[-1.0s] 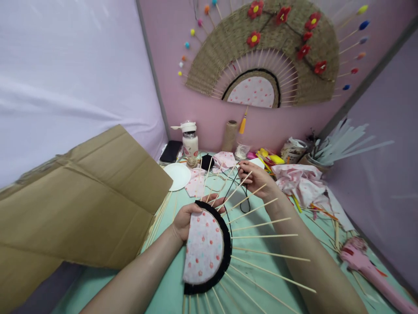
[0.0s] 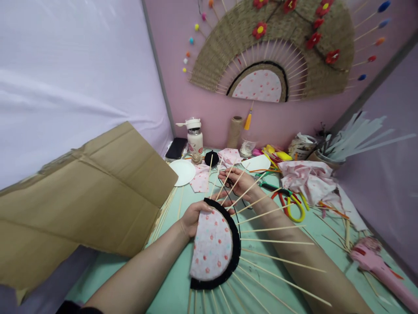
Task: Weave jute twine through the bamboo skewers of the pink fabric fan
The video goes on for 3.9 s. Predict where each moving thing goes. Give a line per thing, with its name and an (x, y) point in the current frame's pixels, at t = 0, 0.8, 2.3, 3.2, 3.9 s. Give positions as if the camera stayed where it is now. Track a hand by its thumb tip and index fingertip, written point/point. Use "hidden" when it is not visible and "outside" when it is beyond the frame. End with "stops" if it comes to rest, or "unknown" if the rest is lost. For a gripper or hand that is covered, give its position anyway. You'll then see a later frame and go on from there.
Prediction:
pink fabric fan with bamboo skewers: (217, 244) (219, 246) (218, 244) (220, 245) (209, 228)
black twine strand: (228, 184) (239, 180) (226, 185) (219, 167) (230, 171)
left hand: (212, 211)/(227, 191) (216, 216)/(224, 188) (207, 189)/(223, 199) (213, 192)/(216, 198) (201, 181)/(201, 185)
right hand: (224, 173)/(228, 170) (231, 163)/(234, 161) (193, 191)/(194, 187) (219, 159)/(219, 159) (230, 159)/(232, 157)

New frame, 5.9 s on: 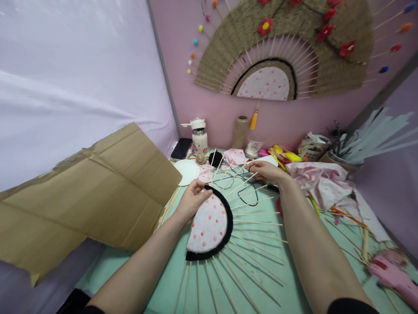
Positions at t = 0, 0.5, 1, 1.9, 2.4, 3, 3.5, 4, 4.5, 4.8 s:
pink fabric fan with bamboo skewers: (212, 222) (206, 217) (210, 220) (210, 221) (210, 220) (211, 225) (205, 212) (207, 215) (209, 218) (210, 217)
black twine strand: (244, 179) (263, 160) (251, 169) (226, 188) (234, 173) (245, 161) (227, 173) (250, 179) stops
left hand: (213, 191)/(205, 187) (201, 183)/(195, 179) (206, 186)/(200, 182) (209, 188)/(205, 180) (208, 188)/(208, 184) (212, 192)/(212, 189) (198, 181)/(197, 176) (201, 184)/(200, 180) (205, 185)/(204, 188) (210, 192)/(209, 190)
right hand: (248, 171)/(248, 169) (279, 143)/(284, 145) unknown

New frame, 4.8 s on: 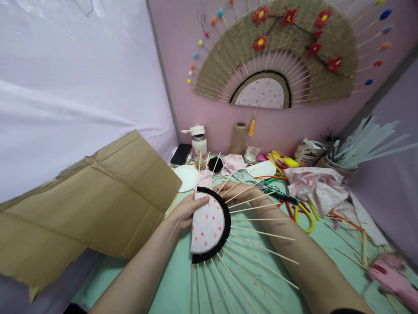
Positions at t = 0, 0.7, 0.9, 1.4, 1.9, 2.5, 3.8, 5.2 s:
pink fabric fan with bamboo skewers: (212, 224) (210, 223) (211, 223) (211, 224) (210, 223) (210, 224) (208, 217) (206, 217)
black twine strand: (251, 185) (226, 191) (226, 191) (226, 191) (226, 193) (245, 168) (228, 190) (245, 170)
left hand: (211, 198)/(210, 196) (211, 198)/(207, 194) (211, 198)/(207, 193) (211, 199)/(209, 190) (210, 198)/(208, 190) (210, 199)/(207, 194) (203, 193)/(202, 185) (198, 191)/(204, 183)
right hand: (217, 201)/(213, 198) (224, 190)/(224, 194) (224, 194)/(223, 196) (224, 191)/(223, 194) (226, 197)/(227, 197) (251, 159)/(253, 164) (228, 187)/(230, 188) (250, 164)/(254, 168)

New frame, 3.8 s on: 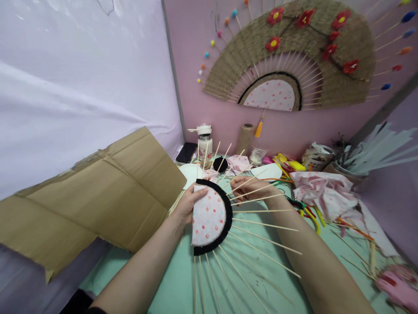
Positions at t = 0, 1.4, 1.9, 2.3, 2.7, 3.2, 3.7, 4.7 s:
pink fabric fan with bamboo skewers: (212, 215) (210, 215) (210, 214) (209, 211) (208, 209) stops
black twine strand: (233, 190) (251, 171) (255, 167) (250, 178) (232, 189) (232, 199) (234, 197) (258, 178)
left hand: (209, 191)/(207, 184) (203, 189)/(210, 182) (203, 189)/(210, 180) (199, 187)/(204, 184) (196, 185)/(201, 179) (195, 184)/(199, 174) (194, 184)/(199, 173) (195, 185)/(201, 177)
right hand: (233, 187)/(236, 188) (256, 165)/(261, 169) (264, 157)/(268, 160) (252, 164)/(257, 167) (232, 187)/(237, 189) (227, 199)/(219, 199) (232, 197)/(228, 198) (261, 163)/(261, 166)

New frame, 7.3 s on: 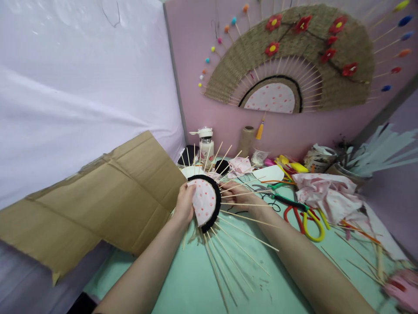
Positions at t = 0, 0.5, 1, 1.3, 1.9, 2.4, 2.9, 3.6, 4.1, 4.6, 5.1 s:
pink fabric fan with bamboo skewers: (206, 201) (211, 199) (216, 203) (214, 200) (213, 198) (215, 203) (214, 201) (208, 196) (209, 199) (213, 200) (210, 198)
black twine strand: (236, 201) (237, 201) (240, 202) (242, 202) (256, 194) (264, 178) (265, 176) (238, 196) (245, 202) (241, 195) (245, 196)
left hand: (196, 186)/(193, 182) (205, 185)/(202, 188) (209, 192)/(211, 192) (211, 195)/(212, 192) (211, 193)/(211, 189) (213, 196)/(214, 193) (212, 194)/(211, 191) (206, 189)/(205, 187) stops

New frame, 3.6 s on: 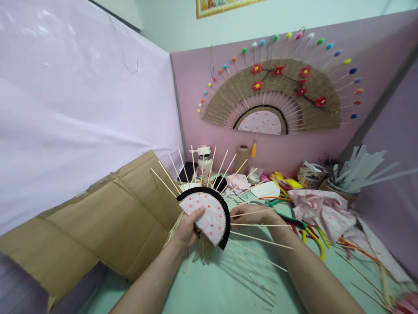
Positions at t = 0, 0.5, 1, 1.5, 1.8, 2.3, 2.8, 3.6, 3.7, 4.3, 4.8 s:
pink fabric fan with bamboo skewers: (207, 214) (208, 217) (212, 218) (209, 215) (209, 216) (209, 216) (208, 216) (209, 215) (209, 216) (214, 219) (218, 223)
black twine strand: (236, 214) (243, 219) (238, 213) (243, 213) (257, 211) (269, 197) (267, 212) (253, 212) (254, 213) (256, 231) (278, 236)
left hand: (205, 207)/(205, 204) (205, 208)/(206, 204) (209, 211)/(208, 206) (207, 208)/(206, 206) (207, 208)/(206, 206) (207, 209)/(206, 207) (205, 208)/(204, 205) (205, 208)/(204, 205) (205, 208)/(204, 205) (212, 211)/(211, 208) (217, 215)/(216, 211)
right hand: (232, 227)/(234, 231) (234, 214)/(221, 203) (238, 218)/(237, 218) (249, 218)/(244, 217) (269, 220)/(259, 213) (283, 190)/(283, 194) (279, 217)/(280, 220) (244, 256)/(230, 245) (241, 248)/(226, 234) (258, 236)/(248, 235) (296, 244)/(297, 251)

